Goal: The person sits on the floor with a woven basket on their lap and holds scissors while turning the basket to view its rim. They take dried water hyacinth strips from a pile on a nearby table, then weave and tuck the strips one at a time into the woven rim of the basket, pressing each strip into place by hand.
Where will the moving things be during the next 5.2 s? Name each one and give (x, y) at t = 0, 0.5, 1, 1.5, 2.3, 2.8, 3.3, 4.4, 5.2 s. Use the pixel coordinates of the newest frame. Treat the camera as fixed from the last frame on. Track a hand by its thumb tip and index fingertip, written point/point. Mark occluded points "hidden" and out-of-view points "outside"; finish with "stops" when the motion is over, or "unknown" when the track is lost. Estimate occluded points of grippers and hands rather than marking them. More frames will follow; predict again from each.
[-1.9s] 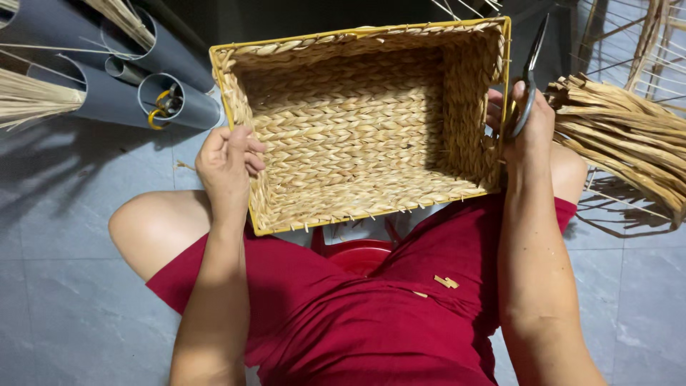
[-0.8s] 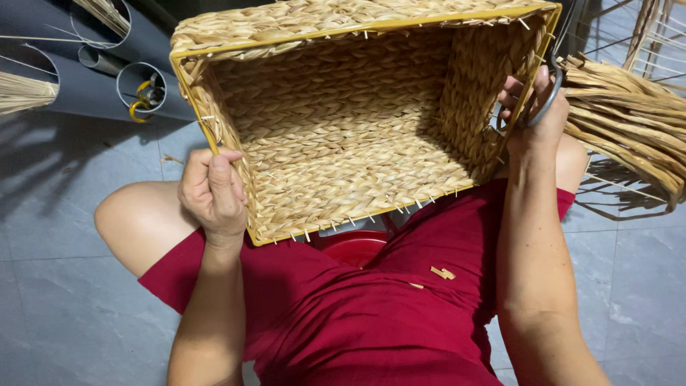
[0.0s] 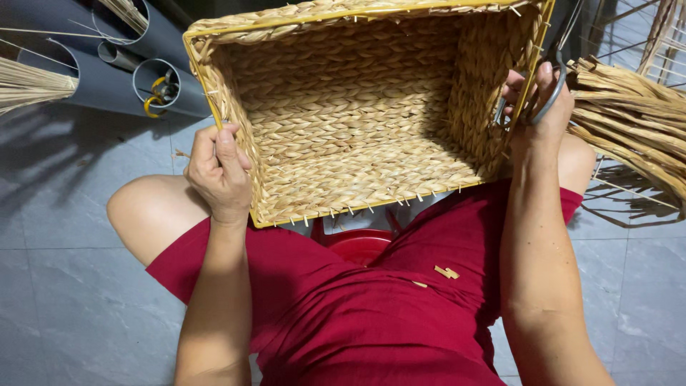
woven basket with yellow rim: (364, 113) (364, 89) (351, 79) (351, 69) (353, 83) (353, 77) (352, 76) (347, 54) (357, 63)
large metal scissors: (554, 64) (556, 47) (516, 34) (545, 13) (470, 57) (437, 146) (420, 142) (570, 57) (563, 40)
left hand: (224, 130)/(234, 130) (224, 103)/(225, 105) (235, 95)/(220, 84) (319, 94)/(326, 90) (368, 153)/(368, 152) (374, 140)/(371, 141) (377, 138)/(372, 139) outside (188, 52)/(217, 71)
right hand: (550, 65)/(541, 68) (551, 46)/(542, 57) (510, 36)/(510, 28) (530, 16)/outside (479, 96)/(482, 46) (446, 165)/(449, 134) (424, 160)/(426, 132) (572, 79)/(540, 54) (533, 67)/(549, 31)

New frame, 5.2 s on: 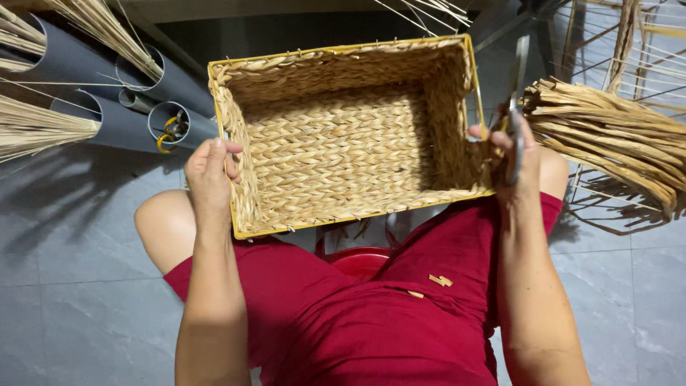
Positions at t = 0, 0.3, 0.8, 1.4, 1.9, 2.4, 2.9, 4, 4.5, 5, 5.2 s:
woven basket with yellow rim: (352, 139) (356, 138) (354, 122) (353, 126) (353, 129) (351, 130) (346, 125) stops
large metal scissors: (514, 116) (533, 106) (514, 78) (514, 90) (514, 89) (515, 92) (518, 89) (521, 90) (528, 89) stops
left hand: (218, 140)/(239, 151) (219, 136)/(239, 144) (227, 145)/(245, 158) (232, 163)/(247, 172) (236, 162)/(250, 171) (228, 156)/(247, 160) (223, 143)/(241, 141) (219, 144)/(236, 142) (215, 150)/(232, 148) stops
right hand: (494, 136)/(504, 108) (519, 128)/(519, 97) (499, 89)/(508, 68) (499, 101)/(508, 81) (499, 99)/(507, 81) (502, 101)/(505, 85) (509, 95)/(505, 82) (515, 98)/(506, 82) (522, 99)/(513, 83) stops

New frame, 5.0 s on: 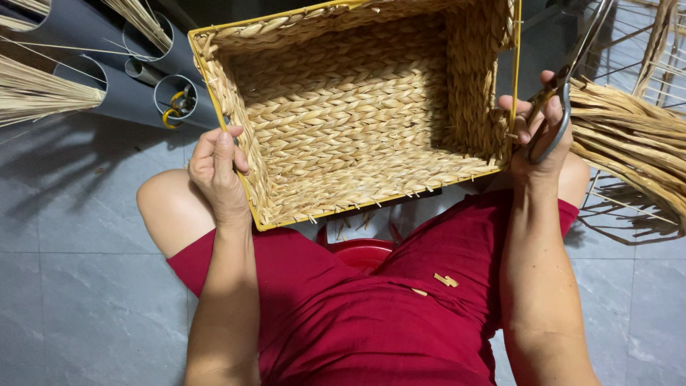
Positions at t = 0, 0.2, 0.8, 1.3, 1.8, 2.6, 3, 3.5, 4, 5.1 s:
woven basket with yellow rim: (362, 107) (363, 109) (362, 122) (366, 124) (369, 116) (370, 107) (363, 144) (351, 126) (347, 120) (347, 118)
large metal scissors: (562, 88) (557, 88) (527, 97) (515, 100) (504, 103) (528, 53) (543, 19) (530, 58) (527, 65) (524, 59)
left hand: (223, 133)/(239, 133) (226, 130)/(241, 131) (244, 141)/(251, 142) (261, 141)/(281, 147) (254, 118)/(276, 125) (208, 125)/(235, 105) (191, 109)/(216, 72) (171, 106)/(185, 71) (165, 101)/(184, 65) (168, 96)/(184, 62)
right hand: (555, 98)/(545, 79) (550, 99)/(541, 80) (523, 96)/(517, 90) (475, 86)/(473, 89) (508, 70)/(496, 79) (525, 77)/(513, 69) (513, 79)/(505, 59) (519, 83)/(510, 58) (515, 81)/(513, 60) (511, 74)/(509, 53)

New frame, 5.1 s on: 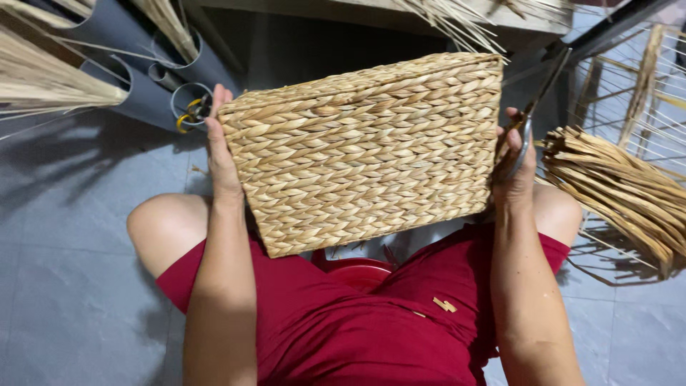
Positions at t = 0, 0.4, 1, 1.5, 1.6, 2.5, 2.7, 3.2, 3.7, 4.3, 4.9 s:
woven basket with yellow rim: (364, 155) (376, 147) (374, 147) (350, 154) (345, 154) (352, 147) (354, 147) (349, 149) (343, 149) (342, 150) (358, 149)
large metal scissors: (525, 120) (535, 111) (531, 109) (516, 118) (513, 115) (518, 107) (519, 108) (513, 111) (513, 113) (508, 118) (507, 112)
left hand: (203, 121)/(219, 89) (212, 112)/(227, 82) (248, 119)/(226, 82) (233, 123)/(217, 91) (228, 120)/(212, 89) (233, 115)/(216, 84) (235, 115)/(215, 83) (229, 116)/(209, 84) (223, 117)/(205, 86) (221, 116)/(203, 88) (209, 98)/(222, 89)
right hand: (514, 133)/(512, 112) (523, 126)/(521, 106) (517, 124)/(516, 105) (505, 128)/(502, 107) (502, 128)/(499, 106) (505, 121)/(502, 101) (506, 122)/(503, 102) (505, 123)/(501, 102) (501, 123)/(497, 102) (496, 125)/(496, 106) (496, 116)/(496, 106)

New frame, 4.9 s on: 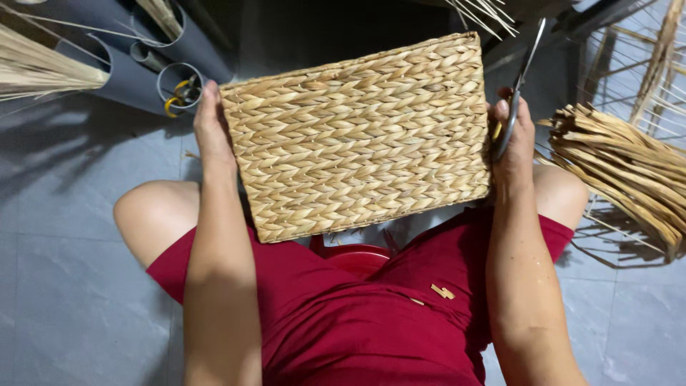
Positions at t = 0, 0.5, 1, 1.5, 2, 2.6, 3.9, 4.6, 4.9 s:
woven basket with yellow rim: (359, 139) (367, 135) (340, 115) (347, 157) (358, 163) (344, 147) (336, 97) (366, 118) (352, 120)
large metal scissors: (513, 99) (513, 90) (525, 88) (517, 119) (491, 127) (489, 124) (532, 136) (505, 154) (499, 153)
left hand: (205, 88)/(218, 78) (253, 102)/(273, 111) (156, 40)/(182, 64) (413, 251)/(395, 241) (370, 272)/(365, 242) (237, 187)/(244, 182) (255, 194)/(267, 185) (359, 228)/(362, 225) (337, 216)/(347, 203)
right hand: (502, 104)/(503, 92) (500, 102)/(505, 88) (500, 95)/(506, 81) (503, 109)/(492, 103) (471, 119)/(464, 114) (474, 113)/(471, 108) (515, 119)/(507, 115) (485, 141)/(477, 136) (473, 142)/(468, 136)

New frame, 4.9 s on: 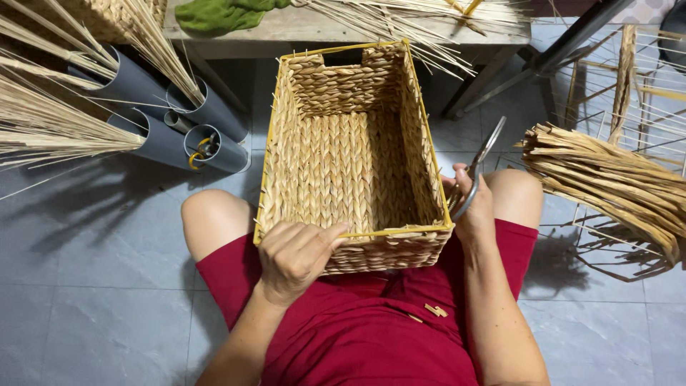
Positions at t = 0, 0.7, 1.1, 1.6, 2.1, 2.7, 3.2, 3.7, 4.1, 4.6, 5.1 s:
woven basket with yellow rim: (352, 161) (357, 168) (347, 180) (378, 180) (378, 180) (378, 180) (375, 162) (372, 152) (372, 140) (364, 136) (315, 133)
large metal scissors: (474, 174) (524, 176) (491, 113) (428, 41) (428, 28) (447, 28) (447, 28) (447, 28) (447, 28) (447, 28) hidden
left hand: (338, 237)/(344, 224) (350, 248)/(353, 221) (273, 266)/(264, 242) (240, 234)/(248, 217) (264, 131)/(275, 125) (271, 87)/(279, 81) (280, 87)/(286, 81) (280, 86)/(285, 80) (278, 82)/(284, 76) (282, 77)/(287, 72) (260, 84)/(267, 74)
right hand: (462, 171)/(458, 167) (493, 182)/(496, 162) (471, 143)/(486, 118) (430, 76)/(442, 52) (447, 58)/(446, 37) outside (371, 12)/outside outside outside outside unknown

